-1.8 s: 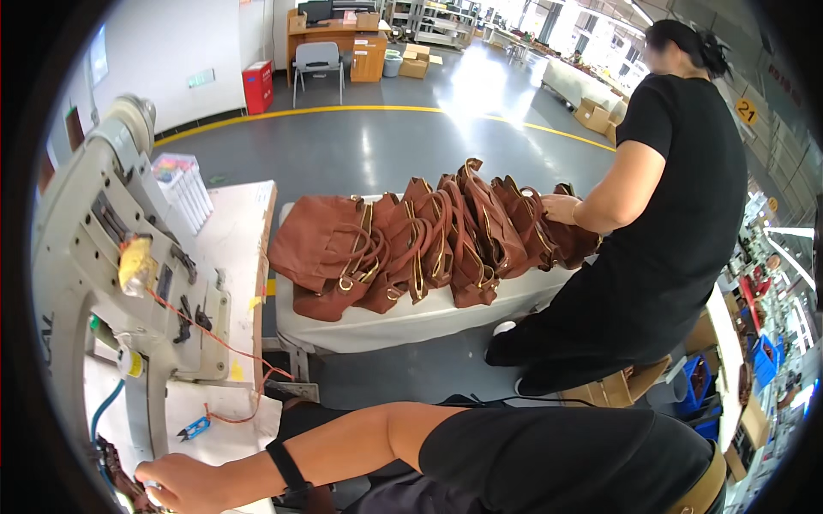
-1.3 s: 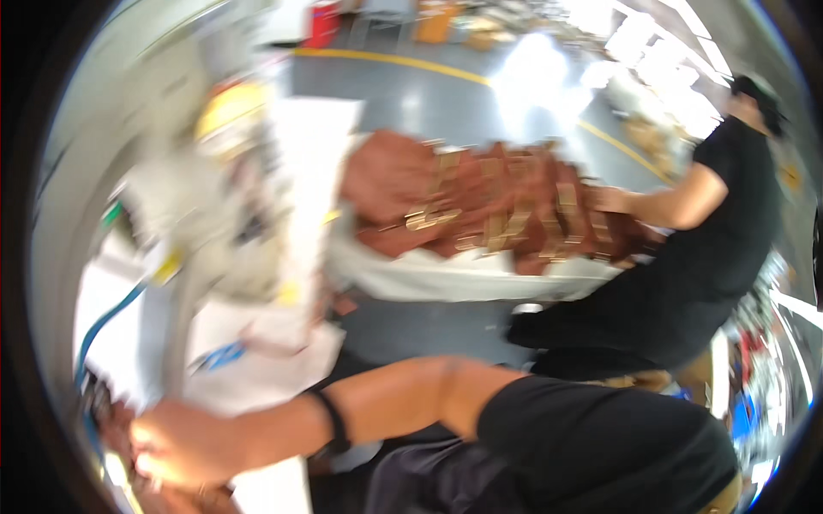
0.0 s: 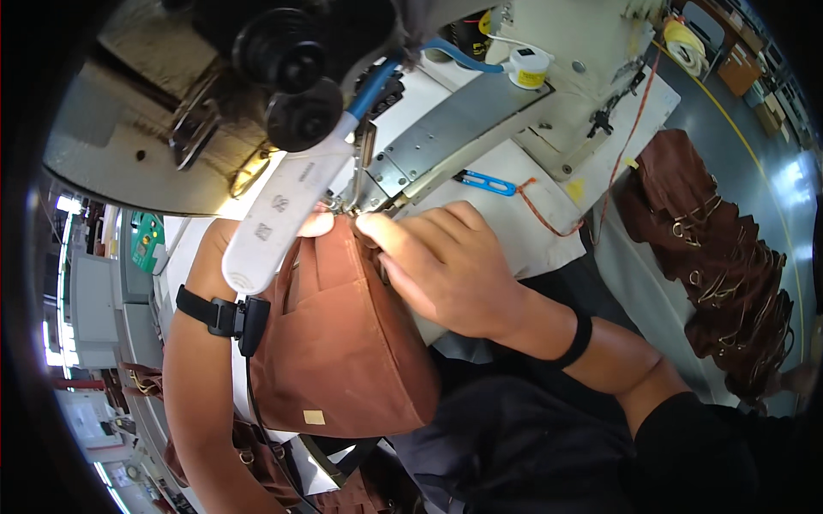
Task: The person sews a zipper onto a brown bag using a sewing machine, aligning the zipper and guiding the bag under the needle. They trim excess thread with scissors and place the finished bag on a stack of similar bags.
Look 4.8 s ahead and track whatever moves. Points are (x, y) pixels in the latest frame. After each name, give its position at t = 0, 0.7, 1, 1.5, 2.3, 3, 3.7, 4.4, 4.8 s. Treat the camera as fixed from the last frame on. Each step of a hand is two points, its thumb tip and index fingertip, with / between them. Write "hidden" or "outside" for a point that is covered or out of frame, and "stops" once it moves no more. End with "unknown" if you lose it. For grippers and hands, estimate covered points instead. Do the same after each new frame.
brown zippered handbag: (337, 334) (384, 347) (410, 340) (417, 336) (416, 346) (401, 346) (415, 324) (403, 324) (398, 325)
left hand: (323, 218)/(321, 169) (328, 226)/(336, 231) (332, 226)/(342, 229) (354, 250)/(350, 257) (355, 267)/(336, 261) (362, 255)/(344, 242) (358, 242)/(344, 232) (361, 241)/(345, 191) (375, 233)/(334, 230)
right hand: (396, 258)/(371, 220) (412, 189)/(379, 189) (419, 174)/(376, 184) (445, 240)/(443, 216) (391, 250)/(367, 251) (393, 241)/(368, 237) (390, 208)/(401, 199) (391, 195)/(394, 183) (389, 189)/(376, 173)

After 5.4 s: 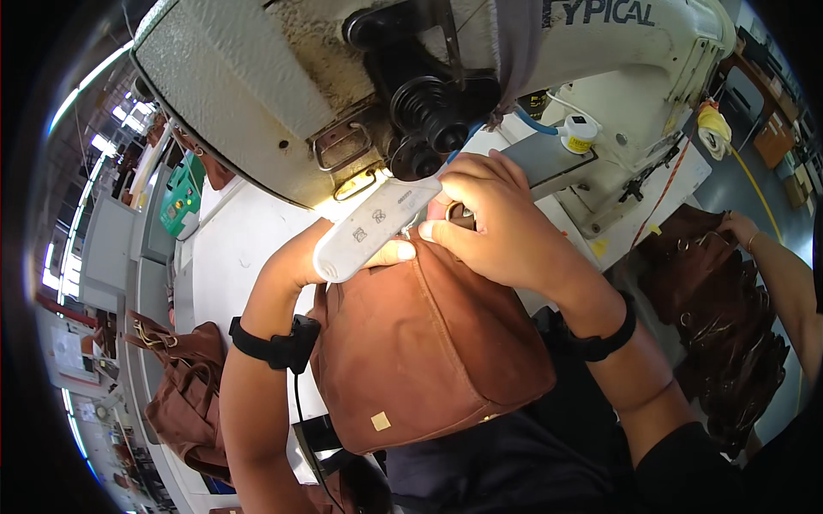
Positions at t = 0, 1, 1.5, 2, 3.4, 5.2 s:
brown zippered handbag: (424, 341) (422, 342) (424, 336) (395, 323) (330, 293) (341, 307)
left hand: (419, 254)/(408, 201) (419, 255)/(411, 204) (417, 255)/(401, 210) (376, 339)/(356, 257) (401, 298)/(390, 250) (412, 309)/(397, 286)
right hand: (435, 230)/(444, 219) (432, 229)/(442, 225) (426, 226)/(438, 224) (470, 270)/(475, 248) (408, 224)/(436, 261) (427, 270)/(417, 293)

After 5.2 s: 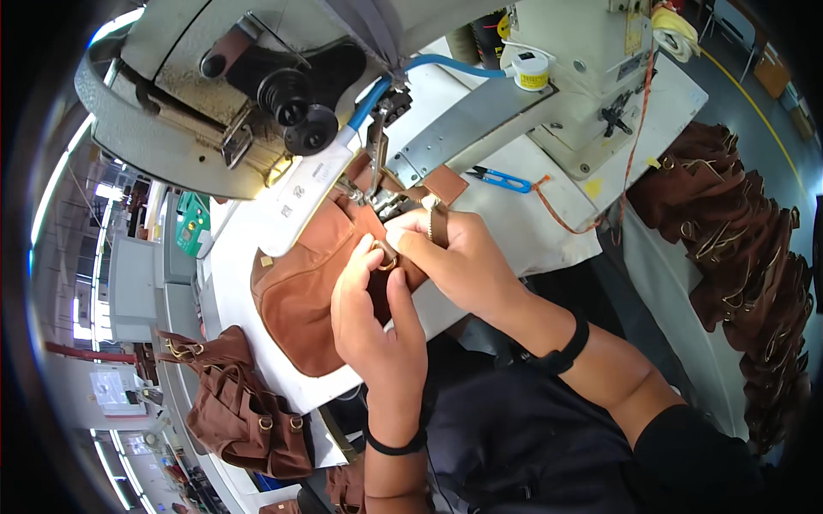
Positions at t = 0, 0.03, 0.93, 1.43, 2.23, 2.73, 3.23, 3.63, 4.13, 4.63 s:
brown zippered handbag: (324, 283) (321, 285) (311, 275) (314, 271) (312, 259) (315, 259) (323, 251) (331, 244) (327, 254) (325, 254)
left hand: (391, 275)/(373, 255) (391, 274)/(371, 254) (388, 248)/(365, 238) (377, 243)/(368, 240) (365, 226)/(360, 223) (364, 226)/(355, 222) (353, 211)/(351, 210) (357, 250)/(347, 232) (391, 278)/(379, 243) (389, 270)/(384, 237)
right hand: (401, 235)/(396, 259) (401, 235)/(395, 257) (403, 224)/(402, 248) (399, 241)/(390, 243) (407, 235)/(410, 240) (400, 238)/(397, 243) (391, 220)/(400, 244) (404, 252)/(424, 253) (404, 244)/(383, 240) (410, 237)/(391, 239)

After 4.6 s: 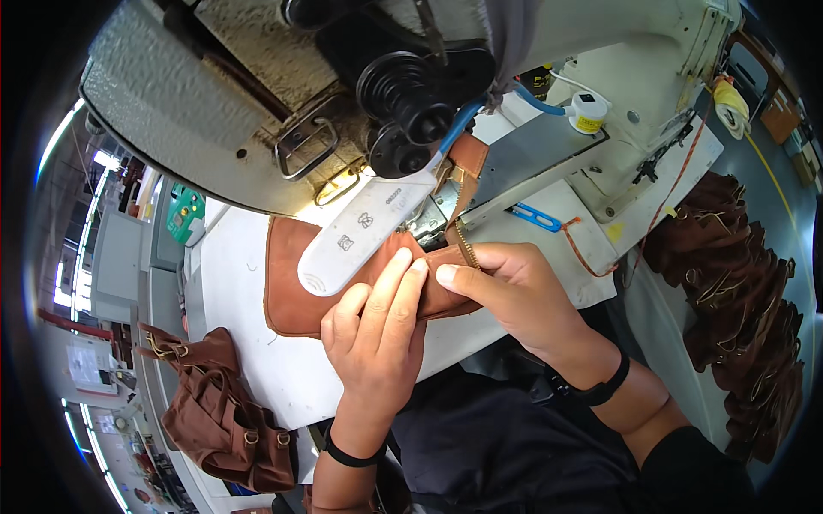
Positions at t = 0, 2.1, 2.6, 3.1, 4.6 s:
brown zippered handbag: (347, 276) (339, 251) (335, 248) (330, 242) (323, 244)
left hand: (413, 300)/(416, 266) (399, 288)/(401, 250) (396, 282)/(401, 247) (398, 281)/(399, 251) (389, 280)/(393, 242)
right hand: (446, 271)/(422, 269) (459, 213)/(443, 202) (450, 193)/(456, 213) (431, 227)/(465, 254) (430, 221)/(457, 252)

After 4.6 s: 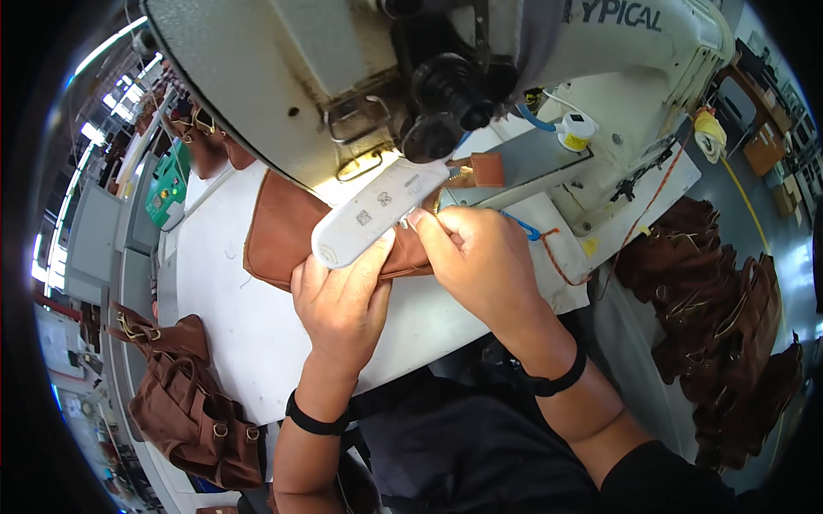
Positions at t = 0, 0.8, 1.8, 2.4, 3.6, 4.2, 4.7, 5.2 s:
brown zippered handbag: (315, 231) (326, 239) (437, 195) (430, 194) (421, 208) (410, 209) (409, 206) (410, 201)
left hand: (374, 274)/(384, 235) (377, 276)/(383, 237) (383, 263)/(388, 231) (379, 267)/(391, 238) (376, 269)/(396, 237) (370, 265)/(389, 234) (368, 258)/(384, 228) (370, 253)/(385, 225)
right hand: (423, 218)/(445, 250) (422, 221)/(441, 250) (435, 200)/(434, 189) (434, 211)/(442, 205) (421, 187)/(441, 186) (417, 187)/(437, 181) (415, 178)/(434, 170) (412, 177)/(433, 166)

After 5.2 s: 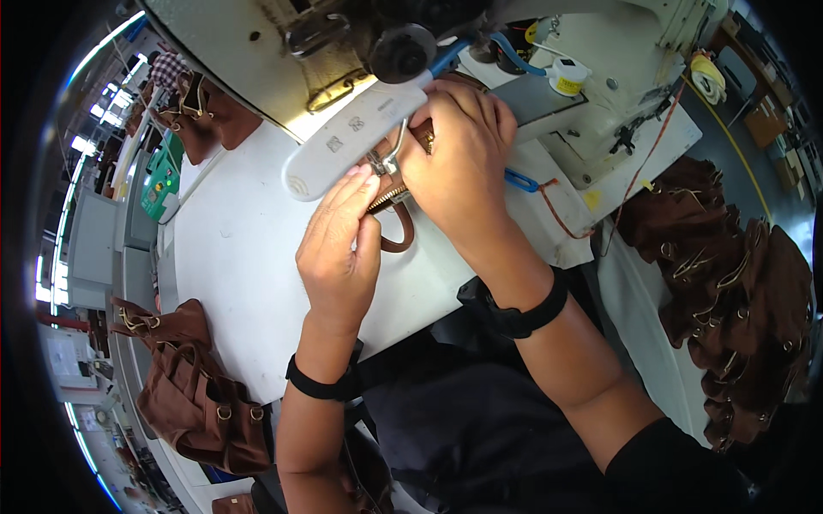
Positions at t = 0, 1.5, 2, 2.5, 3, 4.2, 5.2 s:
brown zippered handbag: (399, 154) (324, 128) (299, 136) (276, 173) (291, 174) (266, 253) (268, 254)
blue thread snips: (519, 180) (519, 180) (519, 180) (519, 180) (519, 180) (519, 180) (406, 244)
sewing machine handwheel: hidden outside (725, 11) outside (723, 9) outside hidden
left hand: (360, 211)/(373, 179) (359, 179)/(354, 148) (338, 208)/(346, 178) (350, 243)/(338, 198) (371, 255)/(355, 199) (335, 295)/(322, 263) (350, 262)/(349, 251)

